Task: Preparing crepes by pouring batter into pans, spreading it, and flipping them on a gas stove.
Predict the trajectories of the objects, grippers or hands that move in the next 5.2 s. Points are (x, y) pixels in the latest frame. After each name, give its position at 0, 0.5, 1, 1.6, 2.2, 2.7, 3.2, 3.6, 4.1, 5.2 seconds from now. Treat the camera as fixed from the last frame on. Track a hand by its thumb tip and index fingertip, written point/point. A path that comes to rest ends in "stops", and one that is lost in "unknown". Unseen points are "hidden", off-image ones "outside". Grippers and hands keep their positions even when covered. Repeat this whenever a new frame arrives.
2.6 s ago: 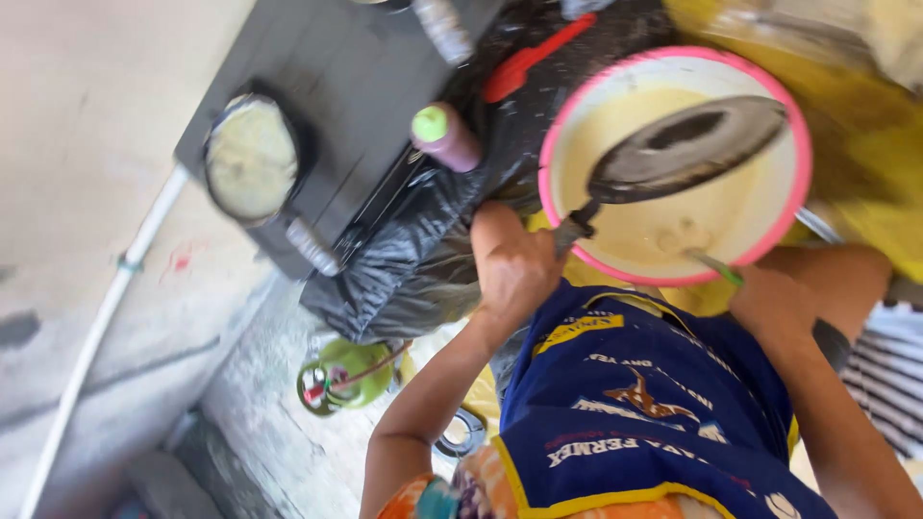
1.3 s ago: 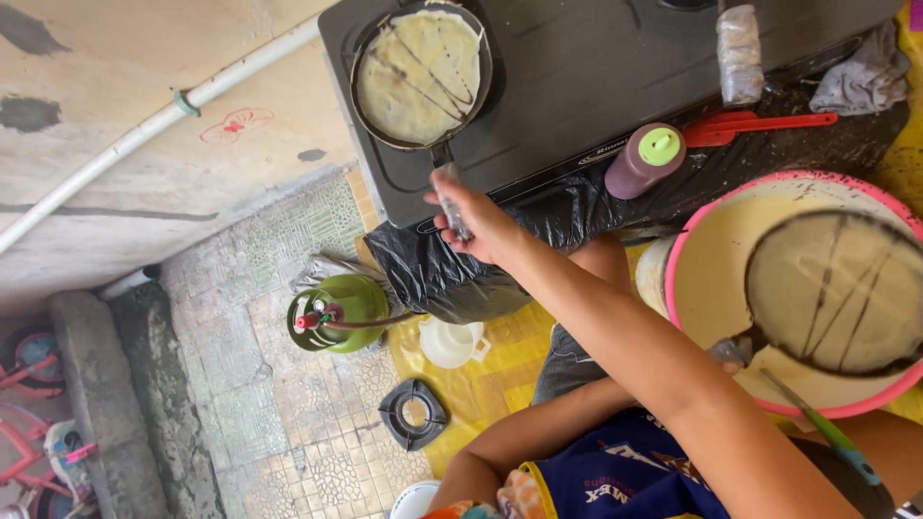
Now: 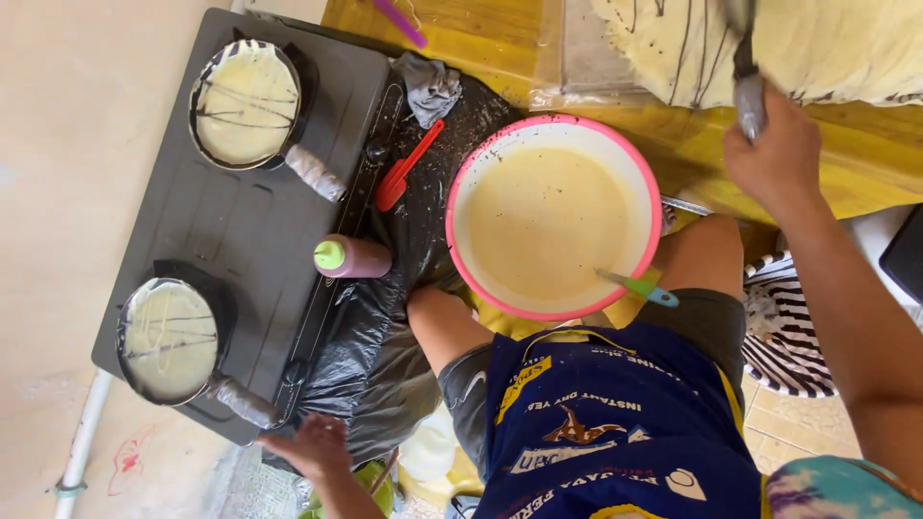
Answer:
black crepe pan with wrapped handle: (738, 17) (731, 26) (254, 227) (190, 397) (476, 282) (455, 269) (120, 413) (424, 267) (465, 243) (468, 221)
ladle with green handle: (629, 284) (629, 284) (629, 284) (629, 284) (629, 284) (629, 284) (629, 284) (608, 284) (638, 233) (546, 187)
chocolate sauce squeeze bottle with green cap: (353, 257) (353, 257) (350, 252) (345, 246) (564, 248) (626, 263) (351, 266) stops
left hand: (258, 448)/(316, 419) (387, 390)/(419, 403) (479, 322)/(443, 301) (364, 443)/(372, 449) (514, 373)/(508, 383) (496, 368)/(490, 383) (363, 449)/(367, 452) (474, 380)/(463, 400) (473, 331)/(469, 350) (479, 320)/(499, 329)
right hand: (733, 135)/(744, 104) (762, 65)/(761, 9) (439, 279)/(438, 322) (333, 276)/(345, 225) (536, 294)/(550, 234) (580, 284)/(600, 231) (353, 300)/(343, 245) (629, 290)/(629, 276) (715, 245)/(703, 231) (655, 221)/(616, 193)

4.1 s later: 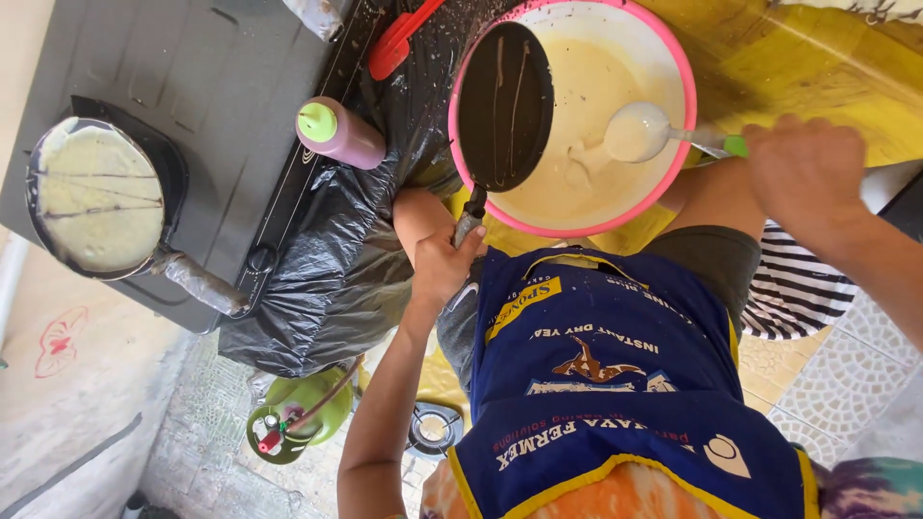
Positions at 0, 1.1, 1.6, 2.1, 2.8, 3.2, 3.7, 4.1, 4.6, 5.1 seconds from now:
black crepe pan with wrapped handle: (505, 107) (511, 80) (578, 56) (609, 102) (609, 77) (579, 85) (596, 94) (583, 87) (551, 73) (512, 23)
ladle with green handle: (689, 137) (627, 40) (624, 103) (659, 91) (732, 69) (650, 167) (632, 195) (637, 195) (658, 204) (658, 204)
left hand: (481, 229)/(472, 251) (491, 217)/(510, 231) (533, 178)/(542, 207) (563, 217)/(539, 242) (551, 226)/(537, 243) (497, 215)/(467, 221) (515, 198)/(488, 211) (495, 195)/(497, 206) (511, 195)/(493, 211) (506, 171)/(502, 193)
right hand: (770, 162)/(757, 146) (747, 107)/(718, 59) (735, 161)/(716, 121) (727, 160)/(744, 115) (792, 154)/(833, 113) (689, 189)/(701, 188) (674, 203)/(676, 215) (647, 164)/(652, 139) outside outside

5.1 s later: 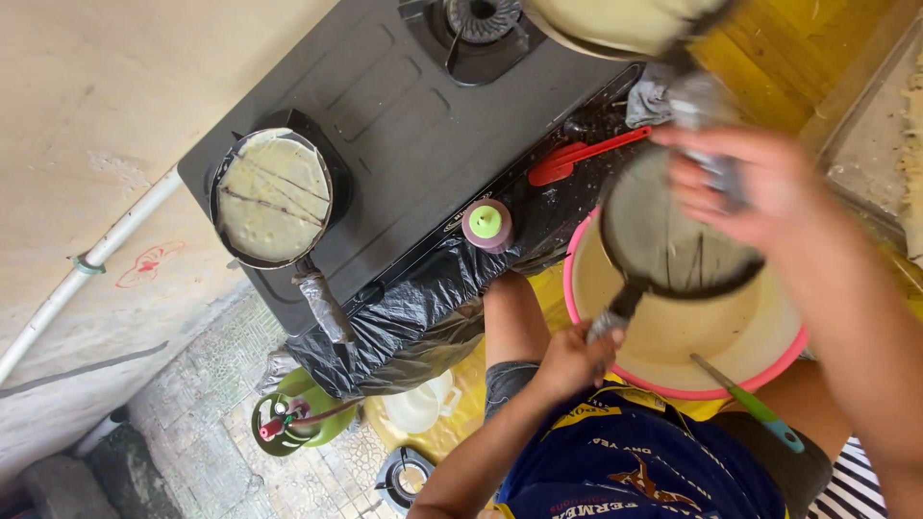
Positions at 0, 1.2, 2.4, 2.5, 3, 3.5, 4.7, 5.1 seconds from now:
black crepe pan with wrapped handle: (681, 219) (468, 41) stops
black crepe pan with wrapped handle: (623, 17) outside (311, 245) (309, 262) (578, 279) (714, 361) (548, 271) (652, 318)
ladle with green handle: (741, 396) (741, 396) (741, 396) (741, 396) (741, 396) hidden hidden (748, 376)
chocolate sauce squeeze bottle with green cap: (487, 225) (487, 225) (487, 225) (477, 231) (719, 318) (820, 473) (468, 222) (468, 222)
left hand: (619, 331)/(606, 346) (619, 342)/(643, 378) (424, 389)/(421, 388) (409, 394)/(411, 404) (537, 392)/(522, 400) (631, 429)/(605, 431) (525, 417)/(503, 417) (575, 382)/(553, 386)
right hand: (685, 145)/(661, 144) outside (482, 283)/(522, 208) (461, 275)/(493, 208) (660, 330)/(704, 262) (755, 452)/(806, 437) (612, 337)/(618, 323) (800, 415)/(791, 426)

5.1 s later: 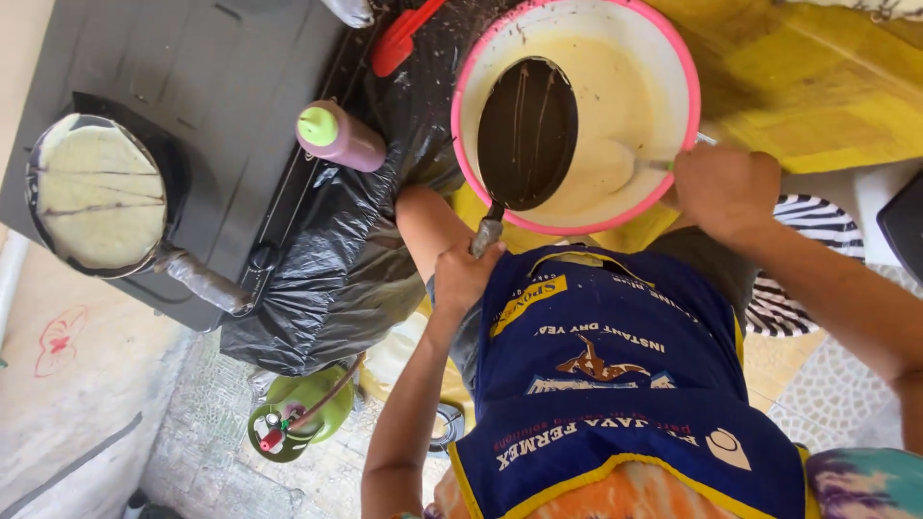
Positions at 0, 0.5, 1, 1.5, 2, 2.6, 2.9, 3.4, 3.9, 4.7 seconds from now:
black crepe pan with wrapped handle: (528, 134) (542, 102) (513, 86) (518, 65) (607, 92) (671, 79) (702, 46) (709, 1) (604, 49) (656, 49)
ladle with green handle: (652, 164) (683, 141) (643, 86) (645, 67) (677, 90) (770, 28) (781, 10) (811, 47) (745, 104) (646, 190)
left hand: (498, 242)/(483, 257) (493, 207)/(464, 223) (487, 184)/(474, 221) (525, 220)/(525, 226) (540, 177)/(533, 208) (586, 244)/(580, 240) (620, 239)/(609, 241) (599, 210)/(584, 218) (515, 185)/(481, 195) (523, 189)/(489, 208)
right hand: (708, 179)/(704, 193) (760, 169)/(764, 135) (749, 127)/(718, 103) (763, 120)/(743, 97) (754, 149)/(761, 107) (848, 128)/(851, 75) (870, 89)/(851, 60) (904, 157)/outside (786, 158)/(803, 132) (654, 195)/(663, 185)

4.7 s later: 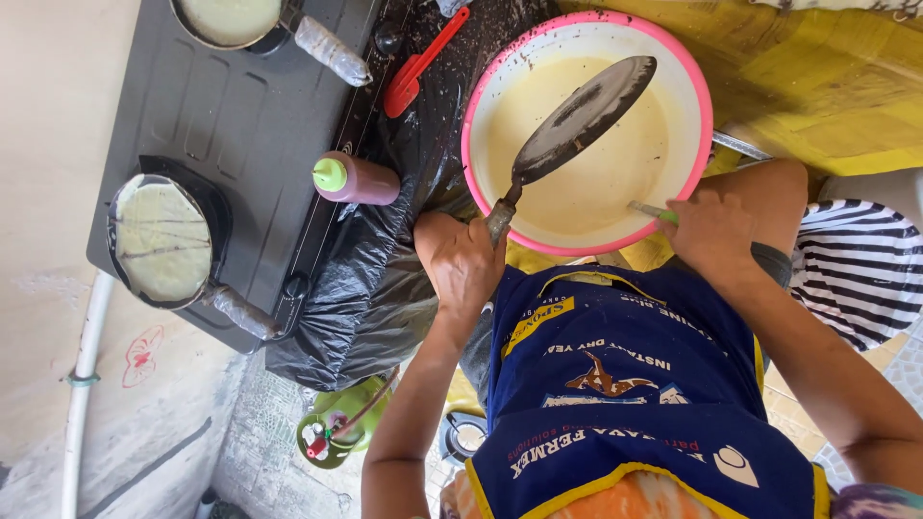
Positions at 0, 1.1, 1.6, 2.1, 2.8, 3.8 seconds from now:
black crepe pan with wrapped handle: (162, 241) (162, 241) (162, 241) (85, 268) (485, 92) outside
black crepe pan with wrapped handle: (584, 120) (543, 17) (531, 193) (338, 97) (148, 242) (156, 250)
ladle with green handle: (652, 212) (668, 224) stops
left hand: (511, 226)/(480, 244) (533, 219)/(541, 221) (519, 257)/(523, 276) (382, 264)/(387, 263) (218, 298)/(250, 278) (460, 242)/(476, 226)
right hand: (661, 216)/(674, 204) (746, 166)/(745, 158) (312, 323)/(331, 296) (141, 333)/(167, 332) (613, 233)/(577, 214) (720, 22)/(735, 12)

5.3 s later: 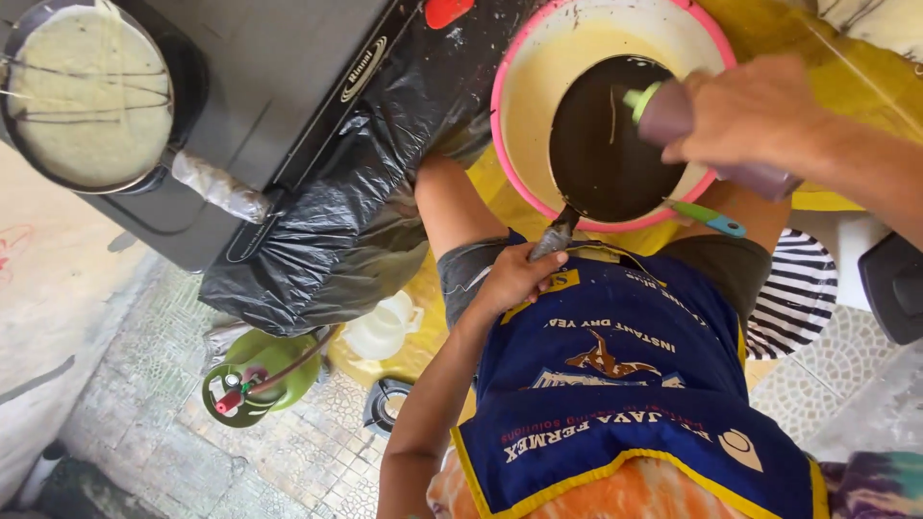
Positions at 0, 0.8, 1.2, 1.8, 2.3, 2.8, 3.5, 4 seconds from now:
black crepe pan with wrapped handle: (620, 140) (370, 47) (218, 86) (582, 111) (583, 70) (579, 53) (602, 2) (665, 116)
ladle with green handle: (699, 215) (699, 215) (699, 215) (690, 171) (728, 146) (724, 75) (742, 93) (728, 119)
chocolate sauce squeeze bottle with green cap: (707, 137) (593, 45) (498, 62) (382, 83) stops
left hand: (566, 253)/(544, 276) (446, 251)/(450, 282) (417, 305)/(425, 313) (535, 228)/(518, 260) (525, 184)/(490, 206) (533, 155)/(525, 191) (575, 181)/(579, 202) (602, 182)/(580, 214)
right hand: (655, 174)/(697, 125) (565, 83)/outside (394, 124)/(403, 47) (749, 196)/(742, 208) (804, 188)/(816, 156) (815, 145)/(809, 107) (865, 171)/(857, 146) (793, 190)/(810, 150)

